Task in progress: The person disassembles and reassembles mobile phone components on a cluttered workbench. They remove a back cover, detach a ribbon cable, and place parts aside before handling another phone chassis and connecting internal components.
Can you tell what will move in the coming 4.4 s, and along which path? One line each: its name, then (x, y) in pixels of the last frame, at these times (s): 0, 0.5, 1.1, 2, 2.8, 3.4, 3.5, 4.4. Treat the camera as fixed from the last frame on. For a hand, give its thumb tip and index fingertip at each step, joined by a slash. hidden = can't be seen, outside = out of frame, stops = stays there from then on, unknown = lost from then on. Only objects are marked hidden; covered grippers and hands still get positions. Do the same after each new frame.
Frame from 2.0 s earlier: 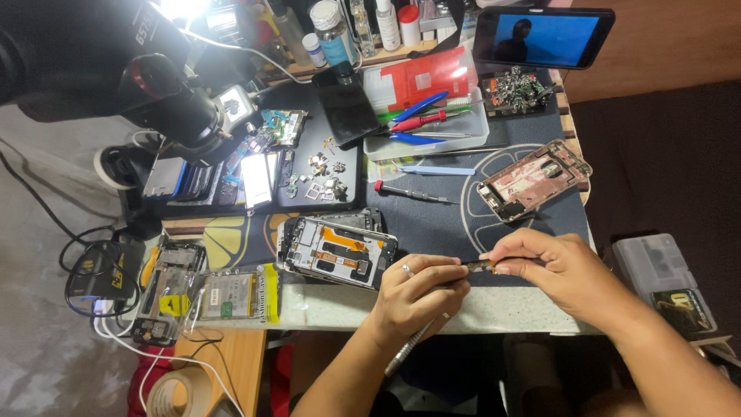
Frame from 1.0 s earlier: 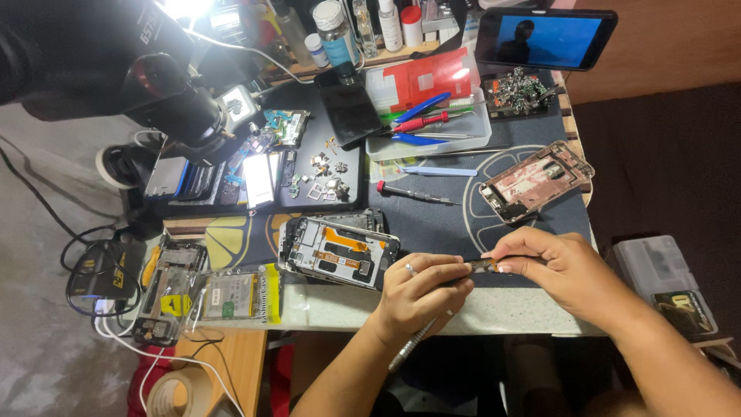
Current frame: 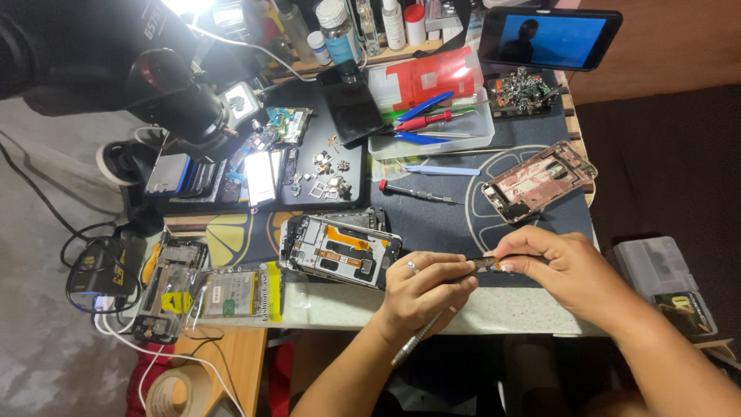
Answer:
left hand: (471, 282)/(468, 281) (472, 284)/(474, 284) (472, 282)/(471, 280) (459, 292)/(456, 291) (463, 288)/(458, 289) (462, 289)/(460, 288) (464, 286)/(457, 291) (465, 286)/(466, 287)
right hand: (504, 267)/(497, 257) (504, 266)/(496, 256) (505, 267)/(495, 256) (498, 271)/(486, 262) stops

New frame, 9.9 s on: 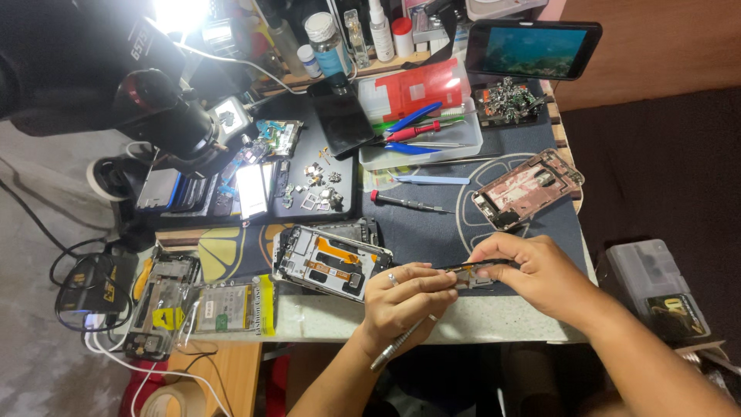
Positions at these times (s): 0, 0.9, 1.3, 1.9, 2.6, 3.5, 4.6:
phone chassis frame: (468, 275) (470, 274) (470, 274) (469, 284) (469, 279) (474, 290) hidden
metal precision knife: (403, 337) (409, 339) (409, 334) (413, 351) (412, 349) (415, 379) hidden
small flex strip: hidden hidden (465, 268) (467, 281) (465, 271) hidden (332, 158)
left hand: (447, 295)/(453, 292) (453, 289)/(456, 289) (455, 288)/(455, 287) (459, 300)/(461, 296) (455, 299)/(457, 295) (458, 318)/(464, 312) (453, 310)/(462, 301)
right hand: (482, 272)/(474, 265) (481, 272)/(473, 264) (481, 271)/(472, 263) (480, 283)/(473, 273) (477, 265)/(472, 266) (436, 206)/(433, 195) (333, 147)/(320, 147)

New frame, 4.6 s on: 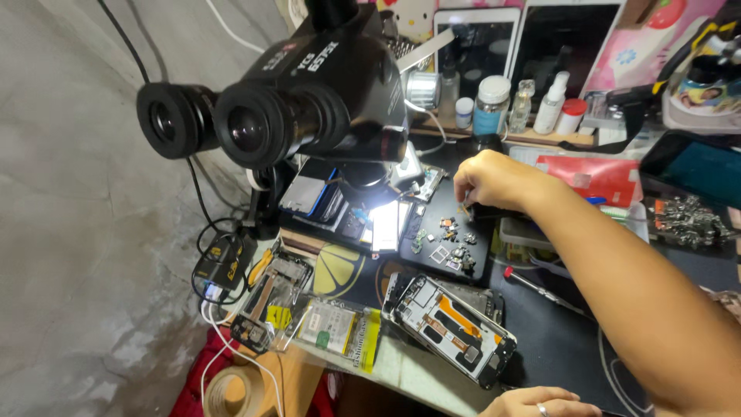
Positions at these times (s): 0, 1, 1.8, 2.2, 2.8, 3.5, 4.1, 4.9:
phone chassis frame: hidden (624, 406) (608, 373) (597, 339) (580, 348) (591, 339) (625, 313) (632, 313)
metal precision knife: hidden outside (469, 389) (488, 413) (613, 367) (626, 387) outside outside
orange ribbon cable with small green board: hidden hidden (599, 392) (617, 367) (586, 378) (595, 387) (641, 374) (638, 378)
left hand: outside/(585, 412) outside (520, 372)/(519, 356) (533, 377)/(536, 366) (589, 360)/(613, 328) (594, 359)/(604, 358) outside/(629, 411) outside
right hand: (471, 201)/(458, 196) (659, 416)/(645, 401) outside/(678, 325) (647, 348)/(616, 328) (605, 354)/(585, 338) (611, 334)/(603, 341) (652, 323)/(656, 326) (657, 327)/(670, 326)

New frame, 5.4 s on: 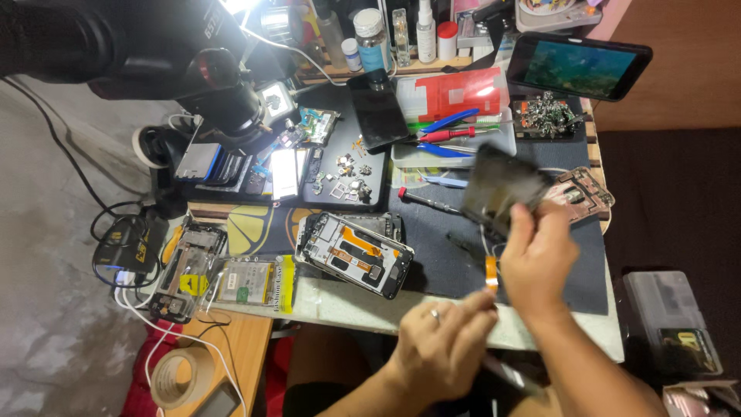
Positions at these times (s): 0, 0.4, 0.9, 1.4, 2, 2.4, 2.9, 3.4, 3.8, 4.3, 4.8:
phone chassis frame: (505, 195) (542, 189) (564, 193) (546, 204) (508, 222) (487, 252) (495, 261) (493, 263) stops
metal precision knife: (498, 368) (483, 343) (397, 267) (448, 276) (419, 274) (405, 268) (389, 263) (387, 263) (396, 264) (411, 266) (417, 266)
orange ribbon cable with small green board: (491, 271) (501, 266) (520, 260) (494, 265) (470, 264) (454, 263) (435, 252) (426, 251) (438, 253) (455, 261) (464, 264)
left hand: (486, 323)/(488, 306) (465, 300)/(475, 287) (427, 251)/(421, 247) (468, 286)/(477, 263) (445, 269)/(443, 270) (424, 254)/(420, 262) (407, 246)/(404, 255) (405, 244)/(395, 256) (416, 247)/(406, 259) (436, 254)/(423, 263) (451, 267)/(442, 261)
right hand: (520, 209)/(530, 208) (559, 199)/(555, 202) (590, 203)/(580, 209) (575, 208)/(564, 213) (534, 233)/(534, 219) (513, 251)/(514, 232) (515, 257)/(520, 237) (519, 261)/(529, 243) (501, 265)/(504, 256) (489, 264)/(481, 258) (478, 251)/(470, 252)

